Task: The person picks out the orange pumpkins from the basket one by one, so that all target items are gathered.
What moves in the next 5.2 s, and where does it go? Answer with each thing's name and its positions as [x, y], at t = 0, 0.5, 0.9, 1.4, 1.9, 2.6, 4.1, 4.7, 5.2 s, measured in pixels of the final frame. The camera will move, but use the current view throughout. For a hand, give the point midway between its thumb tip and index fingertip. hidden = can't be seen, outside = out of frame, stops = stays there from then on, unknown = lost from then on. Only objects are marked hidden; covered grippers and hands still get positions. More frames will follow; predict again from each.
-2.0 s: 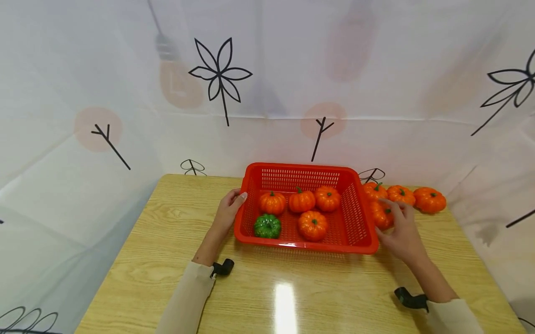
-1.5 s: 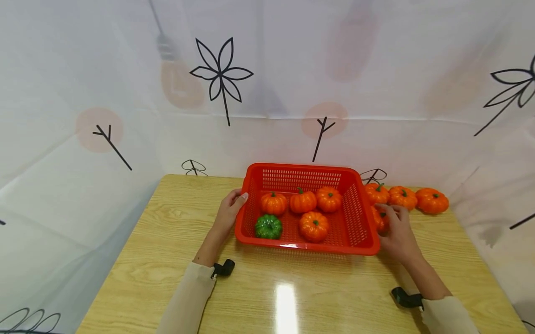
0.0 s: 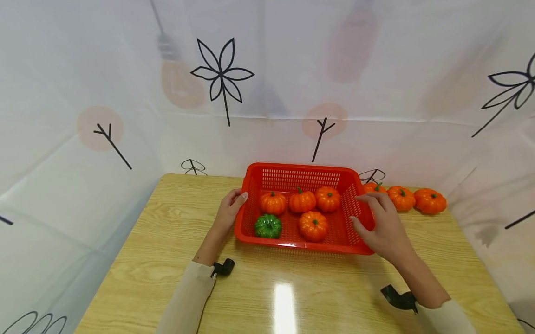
orange pumpkin: [313, 225] [313, 225] [313, 225] [311, 226] [310, 227] [314, 226] [349, 225] [372, 223] [395, 224]
right hand: [363, 211] [331, 218] [314, 222] [311, 229] [313, 228] [316, 227] [350, 223] [376, 222] [400, 223]

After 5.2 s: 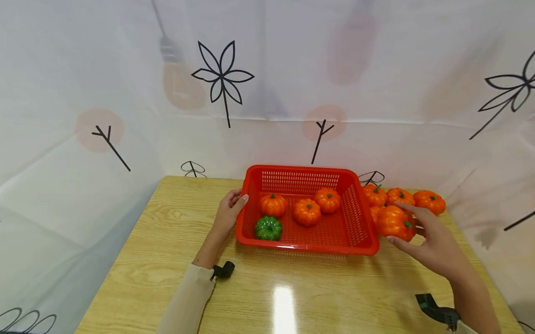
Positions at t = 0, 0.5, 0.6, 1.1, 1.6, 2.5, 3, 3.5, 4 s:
orange pumpkin: [395, 225] [407, 223] stops
right hand: [400, 224] [413, 222] [414, 222] [418, 225] [415, 225] [420, 219] [392, 210] [351, 204] [327, 206]

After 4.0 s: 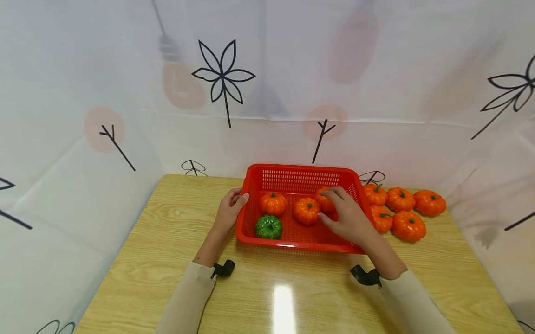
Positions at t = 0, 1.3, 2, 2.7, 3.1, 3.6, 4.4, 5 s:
orange pumpkin: [307, 211] [306, 218] [311, 222] [313, 220] [322, 218] [342, 216] [386, 214] [413, 216]
right hand: [327, 205] [313, 220] [316, 224] [317, 221] [324, 220] [347, 217] [395, 215] [424, 216]

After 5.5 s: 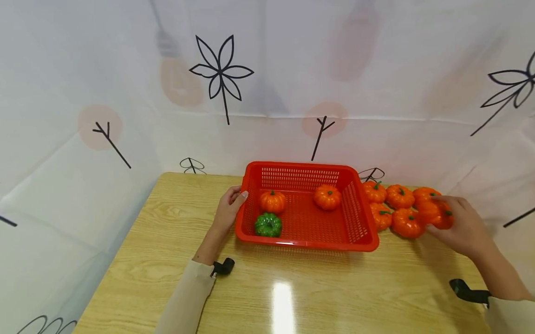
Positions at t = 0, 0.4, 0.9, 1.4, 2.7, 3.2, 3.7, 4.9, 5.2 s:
orange pumpkin: [435, 212] [437, 215] [435, 221] [436, 221] [441, 223] stops
right hand: [441, 215] [445, 216] [446, 223] [444, 219] [375, 186] [350, 188] [342, 190] [327, 200] [327, 200]

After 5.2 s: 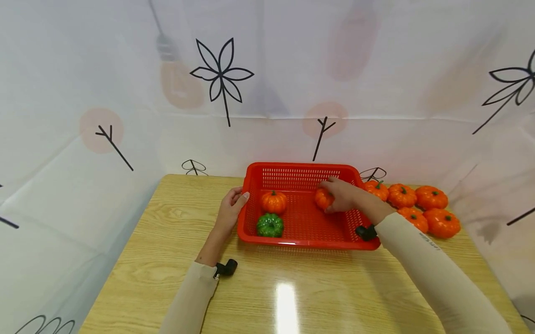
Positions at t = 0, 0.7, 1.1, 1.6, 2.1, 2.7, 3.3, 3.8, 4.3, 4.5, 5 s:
orange pumpkin: [326, 199] [330, 200] [339, 204] [355, 213] [379, 221] [398, 232] [397, 242] [389, 248] stops
right hand: [329, 200] [332, 201] [340, 205] [355, 214] [378, 222] [398, 231] [394, 240] [389, 247] [388, 251] [389, 250] [393, 234]

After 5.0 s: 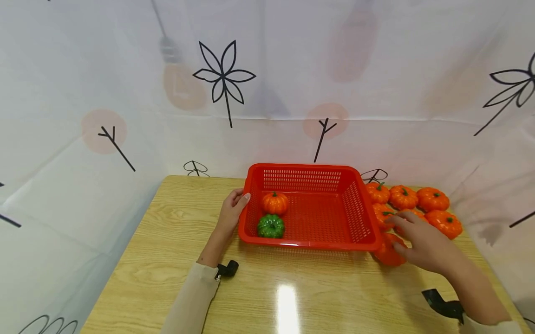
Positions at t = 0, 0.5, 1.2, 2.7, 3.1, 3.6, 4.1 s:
orange pumpkin: [275, 203] [275, 203] [275, 203] [274, 202] [274, 202] [277, 201] [286, 201]
right hand: [395, 235] [377, 222] [330, 203] [281, 202] [281, 203] [280, 202] [291, 202]

